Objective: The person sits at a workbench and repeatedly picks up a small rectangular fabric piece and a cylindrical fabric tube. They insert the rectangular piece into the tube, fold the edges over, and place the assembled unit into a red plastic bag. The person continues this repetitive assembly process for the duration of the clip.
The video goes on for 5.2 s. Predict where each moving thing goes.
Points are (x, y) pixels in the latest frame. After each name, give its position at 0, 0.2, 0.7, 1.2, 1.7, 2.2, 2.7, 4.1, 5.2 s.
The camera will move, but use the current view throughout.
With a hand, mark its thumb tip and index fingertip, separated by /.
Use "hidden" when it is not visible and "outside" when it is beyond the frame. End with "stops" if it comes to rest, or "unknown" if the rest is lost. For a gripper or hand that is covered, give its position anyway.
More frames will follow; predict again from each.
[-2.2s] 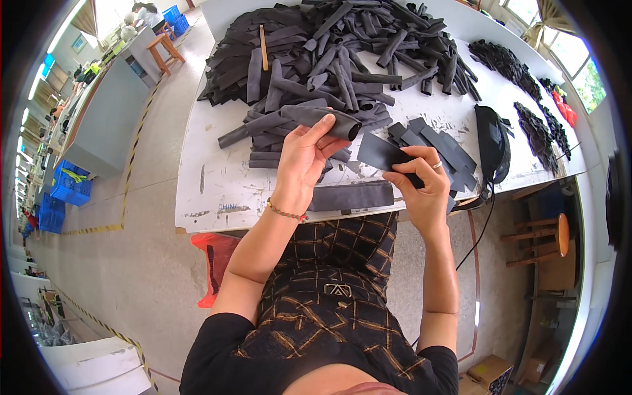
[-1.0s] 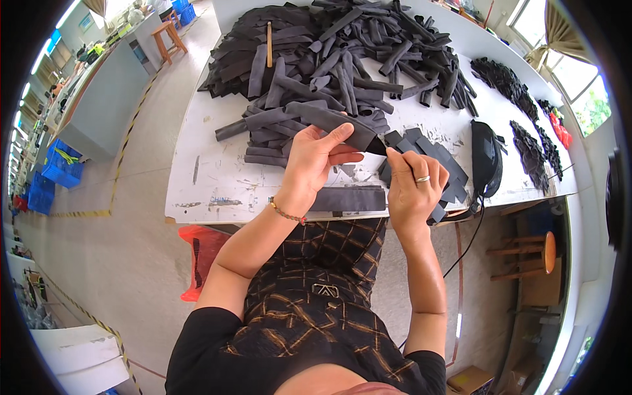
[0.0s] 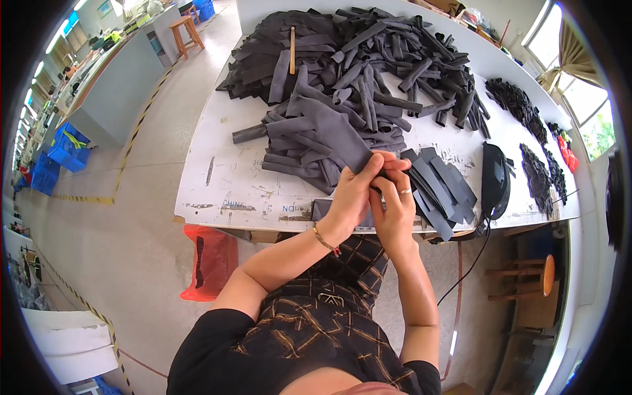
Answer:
gray fabric tube: (338, 136) (336, 140) (344, 150) (347, 152) (372, 181) (362, 187) (350, 191) (302, 140) (331, 165)
left hand: (375, 152)/(390, 155) (366, 149)/(381, 149) (364, 147)/(381, 144) (369, 156)/(385, 156) (389, 203)/(395, 217) (375, 210)/(376, 220) (361, 213)/(361, 227) (310, 135)/(332, 133) (285, 130)/(296, 131)
right hand: (371, 192)/(379, 180) (375, 195)/(379, 187) (387, 192)/(391, 189) (379, 194)/(383, 191) (394, 148)/(396, 151) (393, 166)/(399, 155) (396, 177)/(403, 167) (346, 178)/(348, 180) (373, 173)/(372, 176)

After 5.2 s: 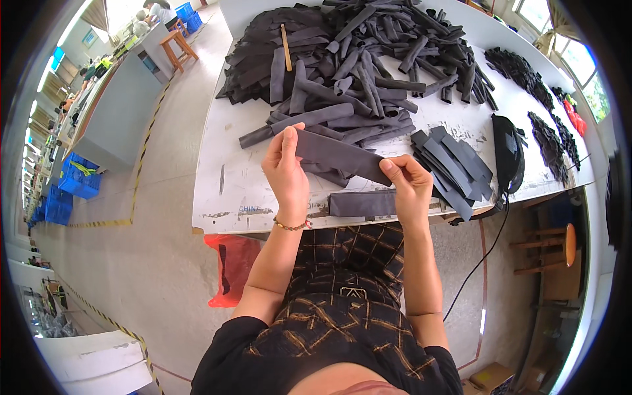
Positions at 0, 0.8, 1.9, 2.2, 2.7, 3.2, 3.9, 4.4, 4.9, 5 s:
gray fabric tube: (342, 157) (366, 157) (412, 177) (374, 204) (371, 203) (368, 200) stops
gray fabric tube: (312, 118) (312, 118) (312, 118) (312, 118) (312, 118) (312, 118) (319, 108) (315, 113) (335, 117) (340, 118)
black rectangular fabric piece: hidden hidden hidden hidden hidden hidden hidden (458, 154) (400, 169) (403, 173)
left hand: (290, 129)/(301, 128) (316, 132)/(325, 134) (308, 118)/(309, 114) (312, 135)/(312, 134) (341, 183)/(339, 159) (357, 214)/(364, 192) (305, 110)/(298, 101) (301, 107)/(324, 112) (338, 112)/(353, 114) (343, 114)/(357, 113)
right hand: (385, 161)/(384, 164) (410, 157)/(407, 161) (451, 170)/(447, 177) (418, 191)/(415, 196) (409, 193)/(415, 185) (388, 213)/(386, 188) (448, 163)/(451, 158) (466, 155)/(461, 143) (393, 185)/(406, 167) (395, 187)/(404, 164)

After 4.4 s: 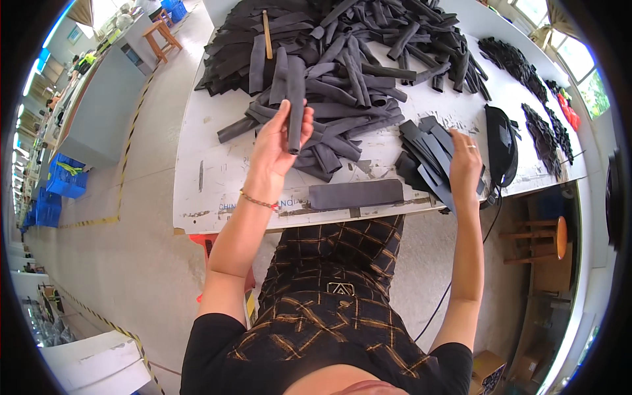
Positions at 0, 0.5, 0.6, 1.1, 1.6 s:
gray fabric tube: (295, 104) (317, 107) (323, 109) (332, 112) (318, 116)
black rectangular fabric piece: (449, 146) (387, 164) (389, 168) (394, 164) (393, 157)
left hand: (279, 98)/(304, 102) (319, 102)/(336, 104) (324, 105)/(340, 103) (345, 115)/(346, 108) (353, 131)/(343, 109)
right hand: (458, 148)/(453, 135) (379, 181)/(393, 162) (381, 183)/(391, 159) (387, 174)/(387, 154) (379, 166)/(387, 139)

